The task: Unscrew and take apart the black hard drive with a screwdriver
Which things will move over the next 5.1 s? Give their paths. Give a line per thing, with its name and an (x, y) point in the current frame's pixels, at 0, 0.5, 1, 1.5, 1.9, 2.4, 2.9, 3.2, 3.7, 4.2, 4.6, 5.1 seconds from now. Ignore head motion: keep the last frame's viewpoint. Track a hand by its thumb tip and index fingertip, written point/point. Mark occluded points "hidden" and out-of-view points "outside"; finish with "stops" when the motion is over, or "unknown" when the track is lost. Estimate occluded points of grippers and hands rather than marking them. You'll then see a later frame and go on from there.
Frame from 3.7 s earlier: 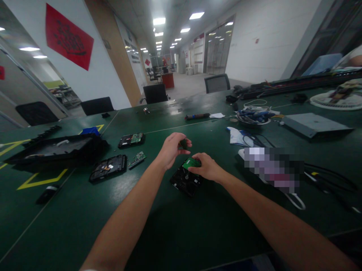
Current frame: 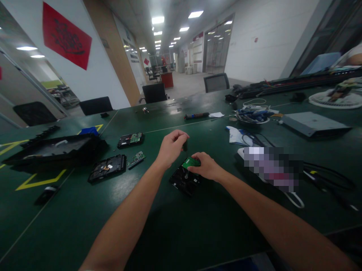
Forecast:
black and yellow screwdriver: (184, 146) (184, 144) (182, 140) stops
left hand: (186, 136)/(189, 139) (186, 134)/(189, 135) (190, 141)/(186, 132) stops

